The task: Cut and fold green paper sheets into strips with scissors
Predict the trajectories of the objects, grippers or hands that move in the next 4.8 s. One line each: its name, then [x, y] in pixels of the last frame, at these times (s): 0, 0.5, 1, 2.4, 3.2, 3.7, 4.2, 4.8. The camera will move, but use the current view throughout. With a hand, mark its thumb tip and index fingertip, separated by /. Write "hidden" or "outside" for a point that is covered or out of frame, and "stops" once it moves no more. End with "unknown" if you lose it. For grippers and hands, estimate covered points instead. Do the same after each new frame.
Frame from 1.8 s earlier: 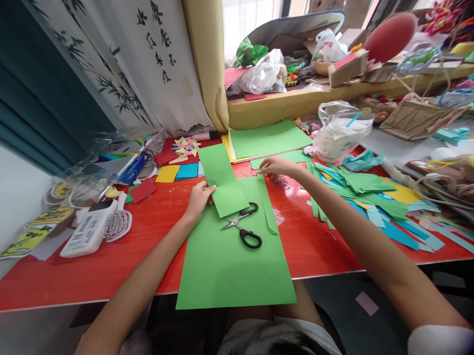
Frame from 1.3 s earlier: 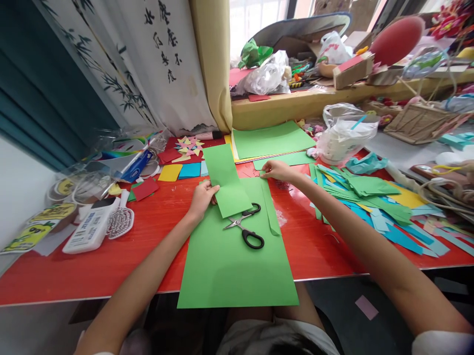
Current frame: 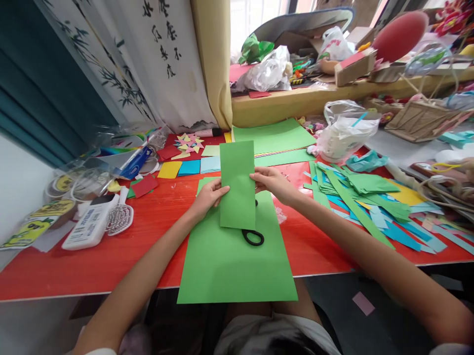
creased folded green paper: [238, 184] [242, 193] [243, 196] [245, 208] [241, 220] [234, 215] [239, 222] [239, 218]
plain green paper rectangle: [238, 184] [242, 192] [244, 195] [173, 208] stops
left hand: [231, 187]/[231, 184] [231, 189]/[226, 182] [230, 187]/[225, 183] [178, 179]/[174, 185] [220, 182]/[220, 184] [216, 178]/[212, 182] [220, 181]/[215, 186] [221, 181]/[214, 186]
right hand: [248, 176]/[242, 177] [254, 174]/[250, 179] [252, 179]/[255, 183] [250, 185]/[254, 189] [223, 178]/[224, 178] [212, 173]/[214, 174] stops

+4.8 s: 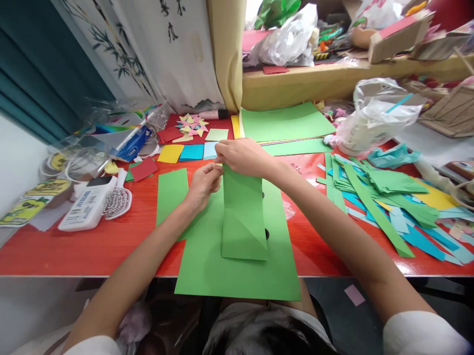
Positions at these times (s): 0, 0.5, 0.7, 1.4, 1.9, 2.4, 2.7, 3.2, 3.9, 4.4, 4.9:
creased folded green paper: [244, 210] [243, 208] [245, 199] [251, 181] [259, 170] [277, 149] [284, 128] [282, 131] [295, 134] [310, 136] [322, 123]
left hand: [226, 169]/[218, 174] [226, 175]/[219, 175] [228, 177]/[221, 178] [231, 182]/[224, 183] [233, 186]/[225, 186] [233, 189]/[227, 188] [234, 197]/[231, 198] [266, 118]/[265, 109] [313, 65]/[315, 66] [328, 66]/[324, 69] [320, 83]/[323, 83]
right hand: [218, 157]/[222, 159] [217, 154]/[221, 154] [220, 146]/[225, 148] [242, 121]/[247, 127] [260, 106]/[267, 110] [292, 84]/[295, 83] [322, 58]/[321, 57] [284, 74]/[288, 83] [326, 25]/[321, 54] outside/[331, 41] outside/[376, 13]

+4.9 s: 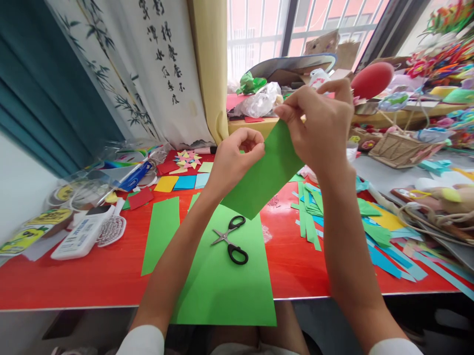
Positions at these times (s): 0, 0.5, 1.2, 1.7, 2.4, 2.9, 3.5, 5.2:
creased folded green paper: [267, 170] [300, 155] [316, 149] [287, 161] [246, 179] [245, 174] [259, 168] [294, 139]
left hand: [261, 147]/[261, 148] [264, 160]/[266, 160] [252, 165]/[252, 165] [223, 163]/[224, 164] [253, 139]/[250, 138] [249, 136]/[247, 139] [257, 144]/[253, 148] [227, 154]/[229, 153]
right hand: [277, 107]/[282, 116] [335, 79]/[341, 86] [384, 70]/[381, 81] unknown

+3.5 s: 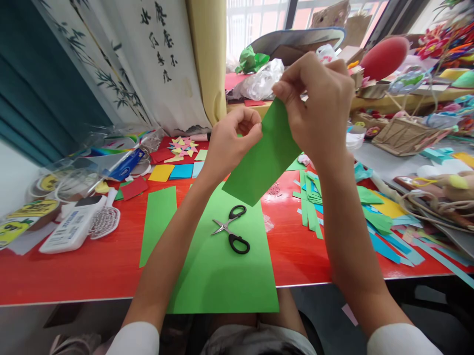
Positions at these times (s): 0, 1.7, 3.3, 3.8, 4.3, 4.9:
creased folded green paper: [264, 153] [305, 118] [273, 150] [310, 132] [305, 131] [243, 157]
left hand: [263, 124]/[259, 129] [227, 138]/[229, 137] [262, 136]/[260, 137] [265, 147]/[263, 148] [243, 161]/[241, 163] [251, 117]/[248, 119]
right hand: [274, 84]/[280, 94] [332, 56]/[333, 59] [296, 70]/[299, 77] [378, 29]/[370, 43] [360, 52]/[367, 50] [248, 104]/[253, 113]

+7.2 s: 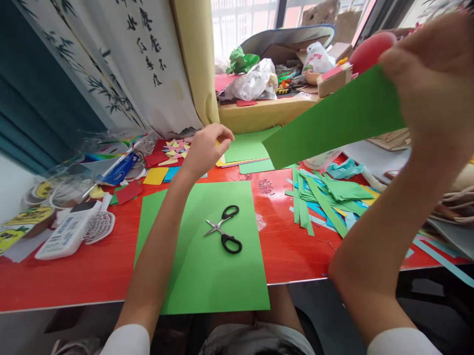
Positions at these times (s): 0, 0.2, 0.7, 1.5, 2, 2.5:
creased folded green paper: [266, 139] [272, 134] [228, 171] [229, 165] [234, 165] [244, 160]
left hand: [230, 142]/[235, 142] [237, 126]/[239, 121] [236, 114]/[231, 119] [228, 115]/[232, 117] [232, 117]/[235, 120] [245, 124]/[243, 130]

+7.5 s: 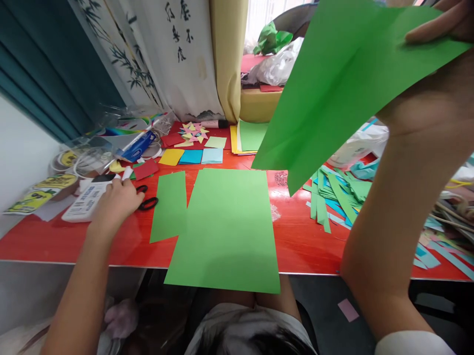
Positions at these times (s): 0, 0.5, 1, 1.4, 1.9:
creased folded green paper: [337, 79] [303, 126] [245, 219] [253, 164] [250, 206]
large green paper sheet: [228, 229] [254, 232] [257, 235] stops
left hand: [155, 186]/[138, 179] [241, 221]/[234, 203] [249, 174]/[246, 175] [242, 140]/[248, 131] [234, 238]/[245, 232]
right hand: [403, 32]/[416, 45] [354, 51]/[398, 43] [266, 178]/[261, 170] [287, 146]/[281, 133] [290, 230]/[282, 223]

